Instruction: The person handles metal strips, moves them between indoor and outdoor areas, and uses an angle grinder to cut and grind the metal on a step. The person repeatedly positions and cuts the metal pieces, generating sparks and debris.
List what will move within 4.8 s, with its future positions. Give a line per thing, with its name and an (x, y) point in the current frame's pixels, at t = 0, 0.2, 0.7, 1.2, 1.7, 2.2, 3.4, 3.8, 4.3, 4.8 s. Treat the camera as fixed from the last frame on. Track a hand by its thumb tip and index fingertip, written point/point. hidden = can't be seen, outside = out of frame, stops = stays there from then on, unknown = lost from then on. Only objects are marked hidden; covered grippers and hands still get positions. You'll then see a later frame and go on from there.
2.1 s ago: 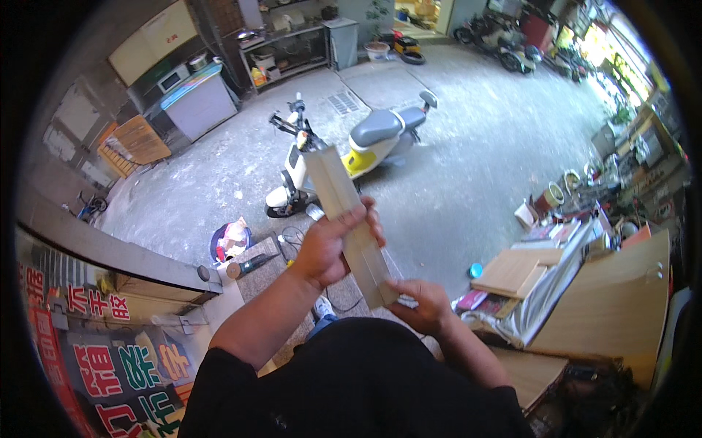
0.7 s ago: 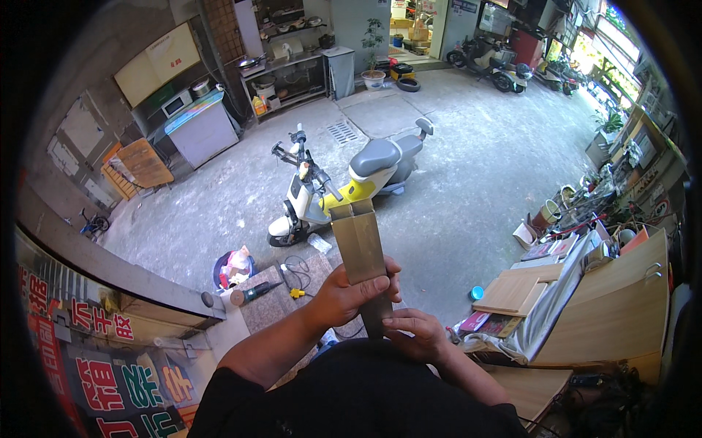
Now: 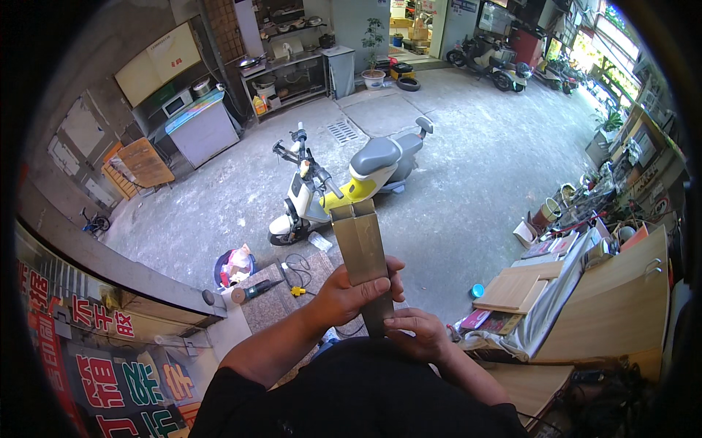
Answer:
rectangular metal tube: (356, 266) (357, 268) (357, 274) (379, 286) (333, 266) (266, 226) (274, 335) (283, 339) (274, 327) (270, 321)
rectangular metal tube: (373, 263) (374, 266) (377, 273) (408, 287) (347, 256) (264, 206) (273, 230) (262, 247) (267, 270) (257, 293)
left hand: (382, 283)/(400, 265) (382, 285)/(398, 271) (383, 285)/(395, 275) (391, 311)/(399, 301) (351, 283)/(359, 277) (279, 230)/(290, 227) (283, 333)/(280, 339) (285, 337)/(283, 340) (278, 325)/(273, 327) (272, 302)/(262, 304)
right hand: (389, 337)/(384, 322) (391, 338)/(385, 325) (405, 323)/(401, 308) (403, 274)/(406, 223) (354, 246)/(358, 206) (282, 209)/(281, 203) (273, 233)/(278, 234) (264, 250)/(271, 246) (273, 272)/(276, 271) (257, 294)/(261, 296)

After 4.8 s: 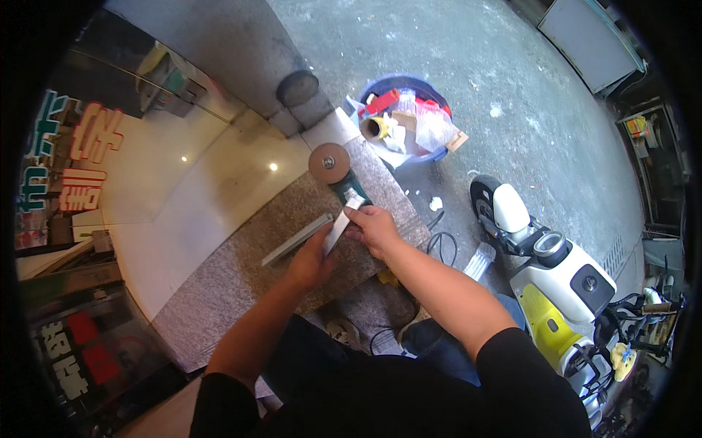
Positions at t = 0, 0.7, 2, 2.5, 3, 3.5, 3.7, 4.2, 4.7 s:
rectangular metal tube: (340, 227) (360, 209) (374, 206) (374, 206) (374, 206) (378, 201) (384, 190) (372, 180) (369, 185)
teal angle grinder: (346, 186) (509, 241) (491, 260) (489, 264) (475, 253) (467, 238) (460, 232) (445, 212) (441, 215)
left hand: (334, 253)/(326, 226) (356, 214)/(356, 200) (440, 326)/(454, 274) (441, 330)/(454, 279) (454, 324)/(444, 271) (391, 206)/(390, 188) (388, 194)/(391, 180) (389, 187)/(391, 177) (388, 195)/(393, 182)
right hand: (348, 207)/(350, 215) (500, 284)/(484, 246) (486, 253)/(471, 246) (485, 261)/(467, 257) (461, 259)/(464, 252) (456, 253)/(463, 241) (448, 250)/(460, 236) (433, 230)/(443, 220) (430, 234)/(439, 225)

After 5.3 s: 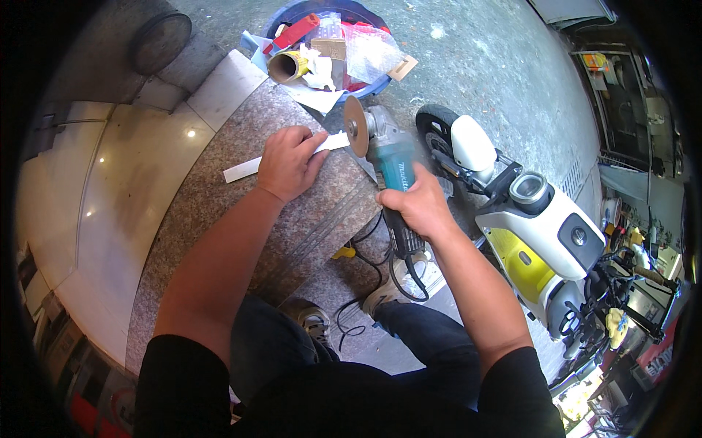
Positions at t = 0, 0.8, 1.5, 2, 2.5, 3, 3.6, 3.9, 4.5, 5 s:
rectangular metal tube: (225, 247) (225, 247) (233, 240) (207, 231) (142, 156) (150, 165) (137, 132) (137, 133) (140, 136) (128, 128)
rectangular metal tube: (286, 157) (215, 237) (220, 240) (195, 230) (130, 154) (134, 165) (122, 133) (122, 134) (125, 138) (115, 131)
teal angle grinder: (393, 169) (417, 209) (411, 219) (410, 220) (414, 235) (409, 236) (416, 241) (405, 244) (408, 246) (414, 247)
left hand: (323, 153)/(325, 135) (237, 215)/(223, 198) (240, 241)/(228, 211) (214, 228)/(209, 205) (156, 150)/(153, 130) (165, 152)/(163, 133) (152, 120)/(152, 102) (153, 120)/(151, 102) (156, 122)/(155, 107) (145, 112)/(145, 106)
right hand: (382, 195)/(393, 177) (400, 232)/(410, 212) (395, 243)/(405, 222) (397, 245)/(406, 225) (406, 259)/(414, 236) (399, 260)/(407, 239) (404, 267)/(413, 245) (394, 269)/(403, 245) (397, 270)/(409, 249) (400, 273)/(411, 251)

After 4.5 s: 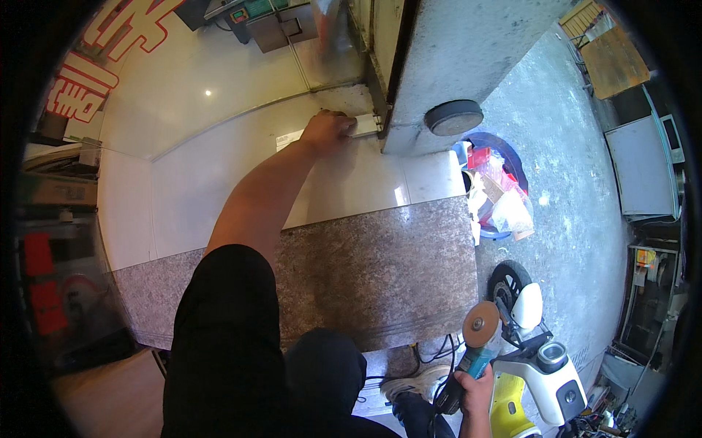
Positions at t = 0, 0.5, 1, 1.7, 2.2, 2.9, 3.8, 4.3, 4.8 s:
rectangular metal tube: (329, 135) (323, 118) (329, 134) (328, 135) (329, 135) (327, 141) (440, 269) stops
rectangular metal tube: (327, 127) (320, 111) (326, 127) (327, 127) (326, 126) (323, 133) (434, 254) stops
teal angle grinder: (472, 359) (475, 361) (473, 361) (470, 360) (469, 363) (470, 364) (498, 316) (497, 292) (498, 292)
left hand: (344, 136)/(352, 123) (341, 118)/(342, 112) (343, 138)/(349, 128) (358, 142)/(355, 124) (337, 143)/(345, 122) (335, 145)/(341, 128) (437, 268)/(453, 257) stops
right hand: (456, 372)/(469, 361) (457, 374)/(470, 363) (457, 375)/(469, 364) (454, 374)/(466, 362) (452, 377)/(466, 365) (453, 377)/(466, 366) (487, 334)/(500, 313) (486, 308)/(496, 288) (487, 308)/(497, 290)

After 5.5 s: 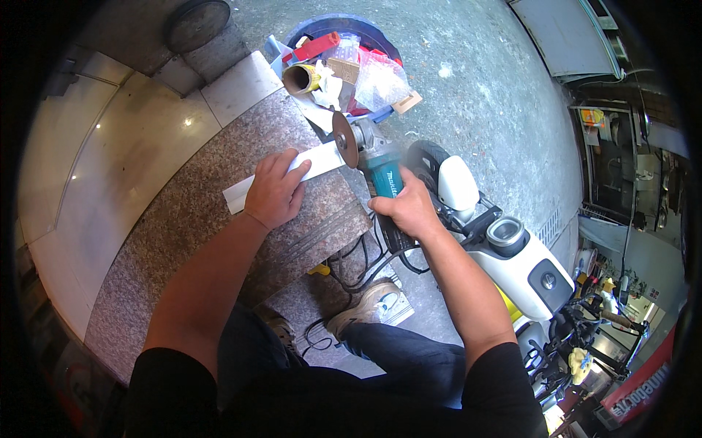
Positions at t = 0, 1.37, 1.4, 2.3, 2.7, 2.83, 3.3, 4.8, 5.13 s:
teal angle grinder: hidden (382, 177) (382, 177) (385, 184) (388, 190) (389, 193) (395, 208) (389, 201) (388, 197)

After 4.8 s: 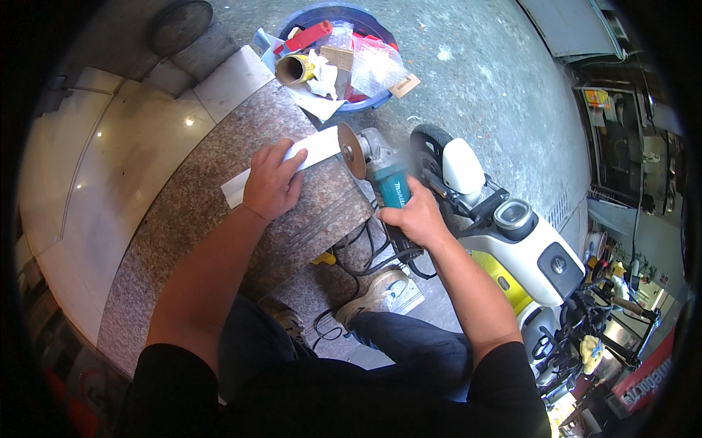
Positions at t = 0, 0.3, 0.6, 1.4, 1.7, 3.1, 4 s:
teal angle grinder: (391, 186) (389, 182) (386, 176) (379, 157) (379, 158) (390, 187) (379, 159)
right hand: (380, 212)/(392, 184) (380, 208)/(391, 182) (380, 203)/(392, 170) (369, 182)/(382, 158) (367, 184)/(383, 158) (381, 212)/(393, 181) (371, 185)/(386, 151)

